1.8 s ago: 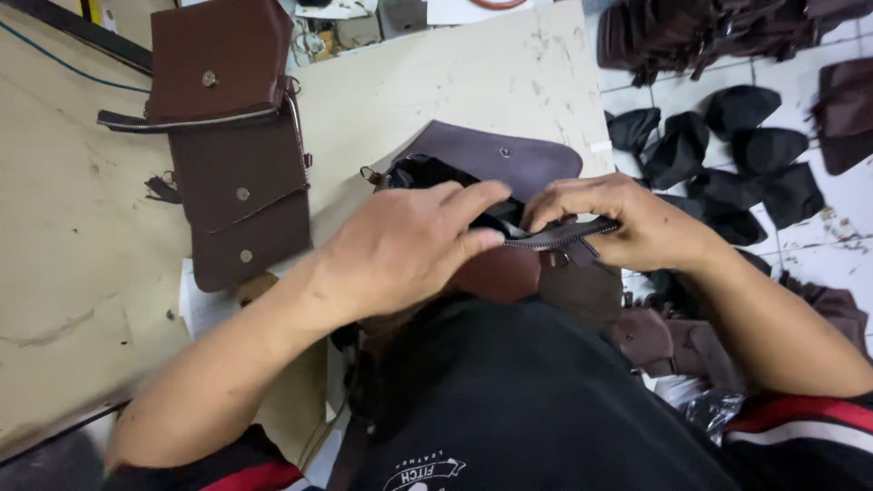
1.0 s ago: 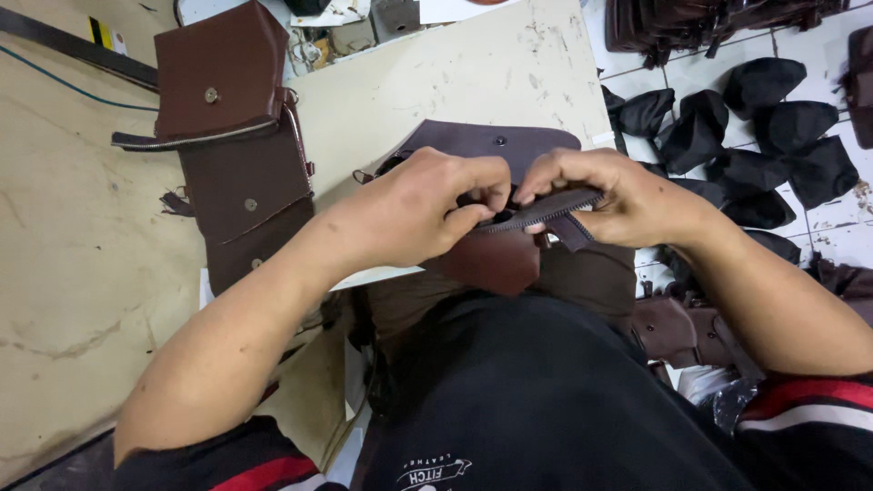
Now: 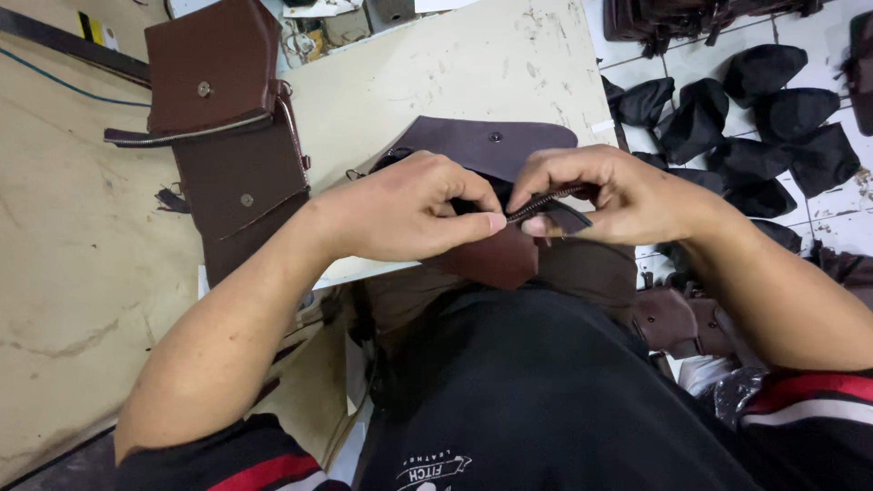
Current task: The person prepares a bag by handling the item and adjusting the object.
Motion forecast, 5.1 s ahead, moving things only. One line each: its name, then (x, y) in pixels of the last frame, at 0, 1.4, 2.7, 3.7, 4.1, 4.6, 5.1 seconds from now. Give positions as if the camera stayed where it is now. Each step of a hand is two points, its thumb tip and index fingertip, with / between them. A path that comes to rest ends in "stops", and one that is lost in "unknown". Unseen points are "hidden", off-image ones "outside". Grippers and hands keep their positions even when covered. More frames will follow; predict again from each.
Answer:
brown leather zippered flap bag: (486, 198) (478, 192) (479, 187) (481, 185) stops
left hand: (494, 222)/(503, 243) (491, 248)/(461, 241) (487, 241)/(463, 232) (490, 239)/(444, 229) (489, 237)/(440, 227) (483, 240)/(452, 233) (486, 234)/(464, 225)
right hand: (527, 225)/(513, 219) (569, 195)/(503, 204) (528, 232)/(506, 215) stops

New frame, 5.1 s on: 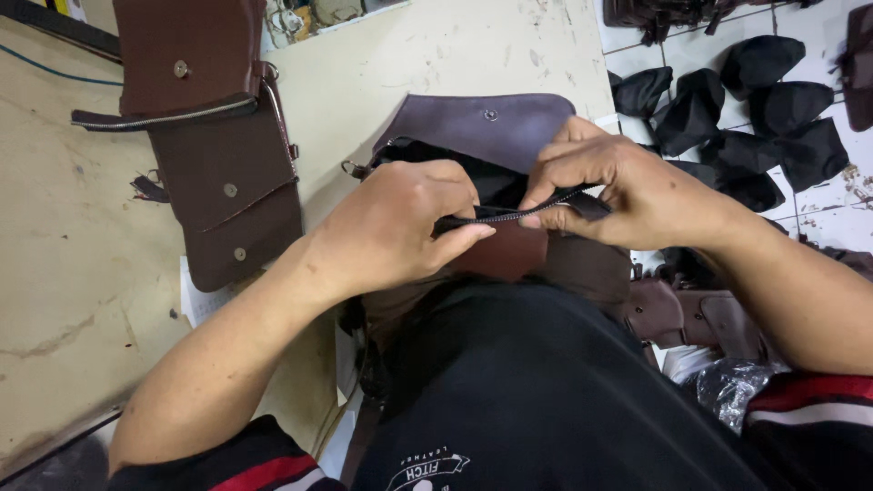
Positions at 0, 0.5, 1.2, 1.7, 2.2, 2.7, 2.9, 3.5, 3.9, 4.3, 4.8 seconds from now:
brown leather zippered flap bag: (486, 177) (487, 175) (483, 178) (475, 176) (485, 187) (474, 167) (469, 171) (444, 166) (444, 171) (455, 164) (472, 171)
left hand: (488, 236)/(464, 225) (482, 223)/(469, 214) (478, 226)/(461, 226) (491, 239)/(479, 235) (429, 237)/(417, 199) (429, 221)/(418, 227) (420, 229)/(420, 232) (429, 221)/(405, 207) (425, 215)/(414, 204) (414, 214)/(405, 208) (411, 230)/(415, 224)
right hand: (530, 234)/(520, 223) (527, 228)/(517, 214) (523, 239)/(515, 224) (519, 232)/(511, 219) (559, 205)/(543, 200) (525, 242)/(530, 209) (499, 246)/(500, 217) (468, 201)/(461, 193) (478, 207)/(461, 204) (526, 226)/(502, 187) (534, 232)/(518, 203)

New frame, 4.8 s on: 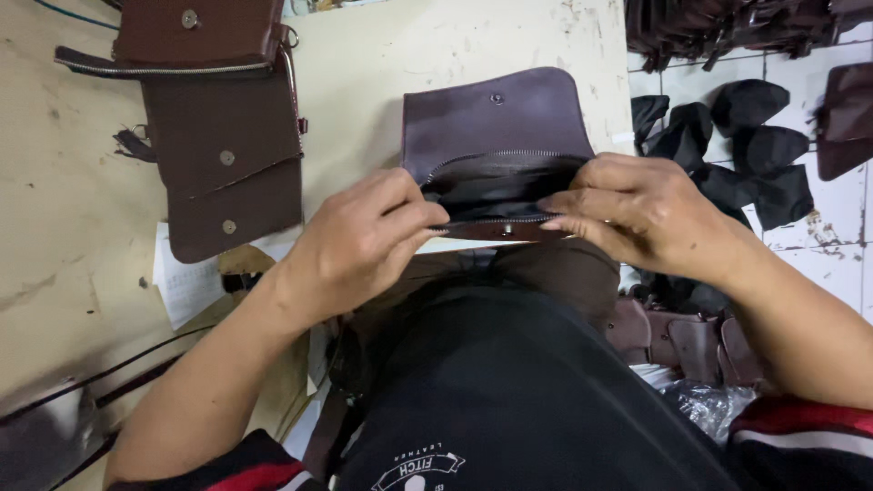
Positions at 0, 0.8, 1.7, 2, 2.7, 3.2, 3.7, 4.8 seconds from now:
brown leather zippered flap bag: (502, 166) (503, 168) (503, 171) (499, 172) (500, 176) (497, 192) (495, 202) (509, 207)
left hand: (429, 220)/(436, 213) (465, 223)/(467, 236) (464, 247)/(451, 245) (455, 240)/(438, 246) (448, 228)/(453, 240) (458, 270)/(451, 280) (458, 294)/(457, 298) (491, 292)/(493, 297)
right hand: (557, 236)/(543, 205) (541, 246)/(532, 219) (533, 250)/(520, 221) (540, 243)/(533, 226) (521, 238)/(529, 235) (537, 264)/(497, 250) (508, 279)/(496, 266) (525, 310)/(528, 280)

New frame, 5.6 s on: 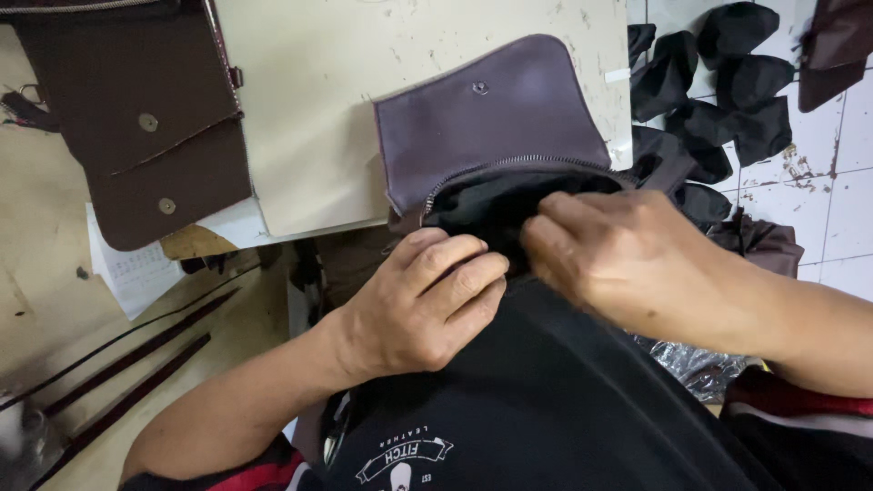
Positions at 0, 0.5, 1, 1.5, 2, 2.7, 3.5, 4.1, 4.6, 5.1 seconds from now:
brown leather zippered flap bag: (499, 166) (523, 183) (527, 189) (527, 189) (527, 191) (522, 188) (509, 184) (506, 188) (502, 193) (528, 187)
left hand: (498, 280)/(496, 282) (510, 285)/(501, 281) (493, 309)/(500, 288) (481, 295)/(486, 281) (489, 300)/(485, 285) (483, 294)/(478, 286) (464, 298)/(449, 309) (448, 279)/(444, 288) (441, 266)/(407, 240) (438, 250)/(421, 237)
right hand: (535, 234)/(558, 253) (577, 280)/(576, 262) (590, 284)/(565, 267) (561, 280)/(555, 273) (554, 276)/(551, 277) (539, 274)/(544, 278) (522, 286)/(505, 271) (536, 278)/(496, 268) (495, 293)/(481, 272) (469, 266)/(464, 232)

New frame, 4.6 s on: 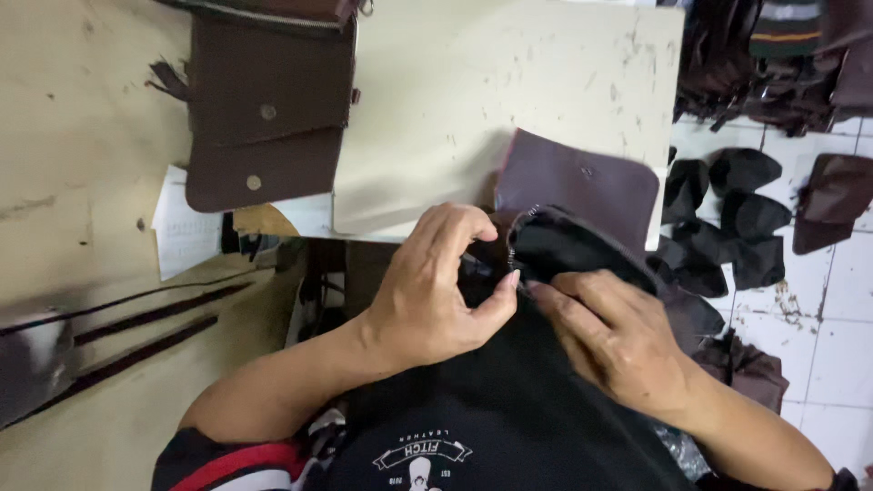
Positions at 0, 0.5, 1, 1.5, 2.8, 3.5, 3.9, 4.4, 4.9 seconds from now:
brown leather zippered flap bag: (573, 225) (593, 226) (596, 226) (598, 229) (604, 240) (629, 199) (635, 179) (626, 178) (627, 184)
left hand: (508, 274)/(489, 243) (504, 262)/(497, 246) (511, 257)/(499, 255) (514, 265)/(505, 264) (528, 263)/(535, 228) (571, 243)/(580, 228) (576, 226)/(592, 215) (594, 237)/(593, 221) (607, 252)/(598, 238)
right hand: (544, 310)/(536, 289) (530, 280)/(529, 252) (528, 270)/(530, 269) (529, 270)/(534, 261) (539, 346)/(561, 277) (654, 249)/(638, 245) (648, 239)/(645, 228) (649, 248)/(649, 237) (647, 260)/(644, 248)

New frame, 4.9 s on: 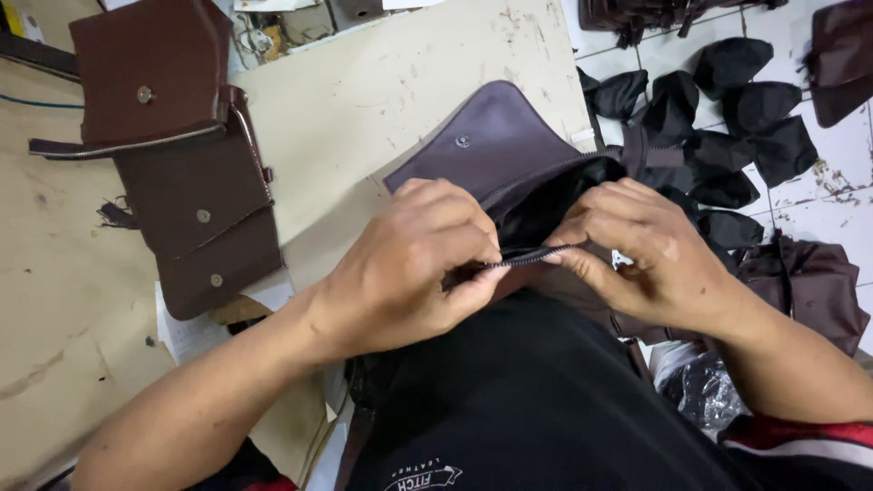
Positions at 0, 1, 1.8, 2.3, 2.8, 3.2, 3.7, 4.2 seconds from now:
brown leather zippered flap bag: (505, 194) (510, 210) (510, 219) (509, 220) (510, 221) (508, 220) (495, 207) (477, 183)
left hand: (504, 269)/(486, 262) (509, 285)/(502, 282) (508, 269)/(500, 297) (522, 289)/(498, 301) (520, 277)/(504, 301) (504, 281)/(485, 309) (459, 251)/(455, 276) (413, 205)/(442, 207)
right hand: (553, 259)/(551, 245) (557, 286)/(535, 272) (579, 308)/(538, 284) (583, 312)/(539, 293) (579, 309)/(543, 293) (551, 324)/(534, 292) (541, 264)/(556, 252) (570, 209)/(520, 196)

